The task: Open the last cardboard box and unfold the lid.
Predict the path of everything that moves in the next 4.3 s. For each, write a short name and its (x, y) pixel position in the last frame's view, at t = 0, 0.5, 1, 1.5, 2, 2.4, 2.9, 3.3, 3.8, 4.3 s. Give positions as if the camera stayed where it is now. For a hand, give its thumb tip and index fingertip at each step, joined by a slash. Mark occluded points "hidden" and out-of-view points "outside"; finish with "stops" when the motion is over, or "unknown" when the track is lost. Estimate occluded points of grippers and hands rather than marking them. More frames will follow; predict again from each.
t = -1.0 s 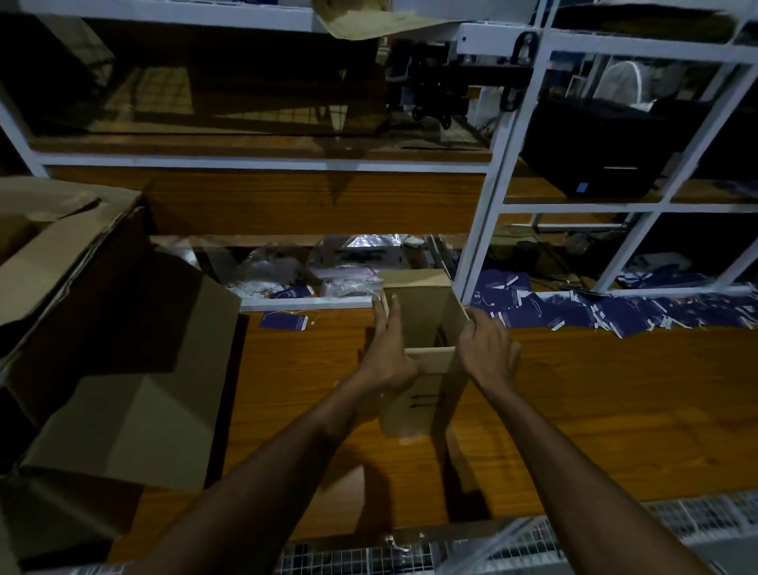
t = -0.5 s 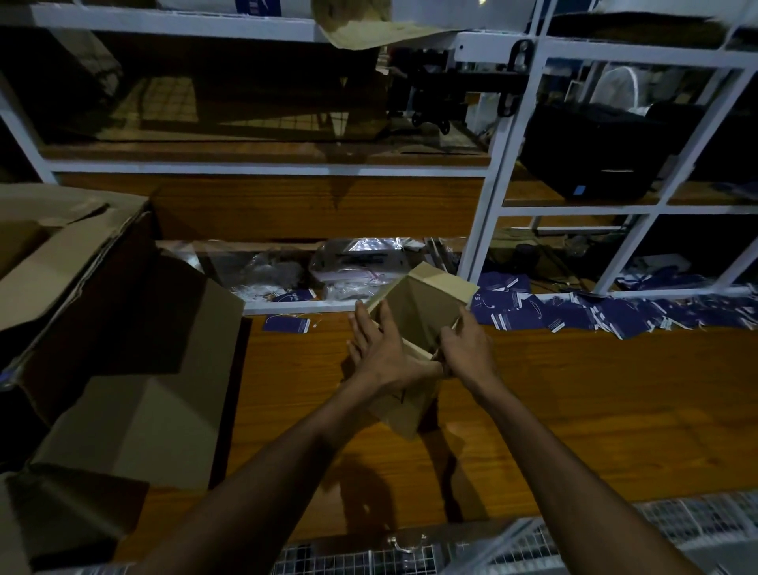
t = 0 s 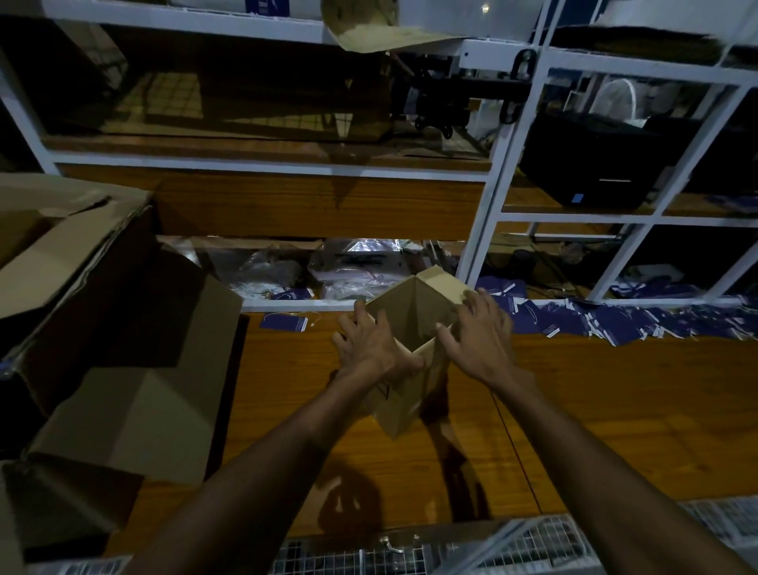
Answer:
small brown cardboard box: (413, 351) (417, 360) (418, 363) (417, 362) (412, 322) (360, 212) outside outside outside outside
left hand: (424, 362)/(385, 310) (409, 375)/(392, 292) (409, 372)/(400, 294) (419, 379)/(363, 307) (394, 351)/(354, 277) (327, 254)/(279, 122) outside outside outside outside
right hand: (437, 324)/(452, 309) (430, 352)/(456, 305) (429, 358)/(461, 318) (427, 364)/(462, 323) (423, 343)/(474, 269) (376, 245)/(437, 149) outside outside outside outside

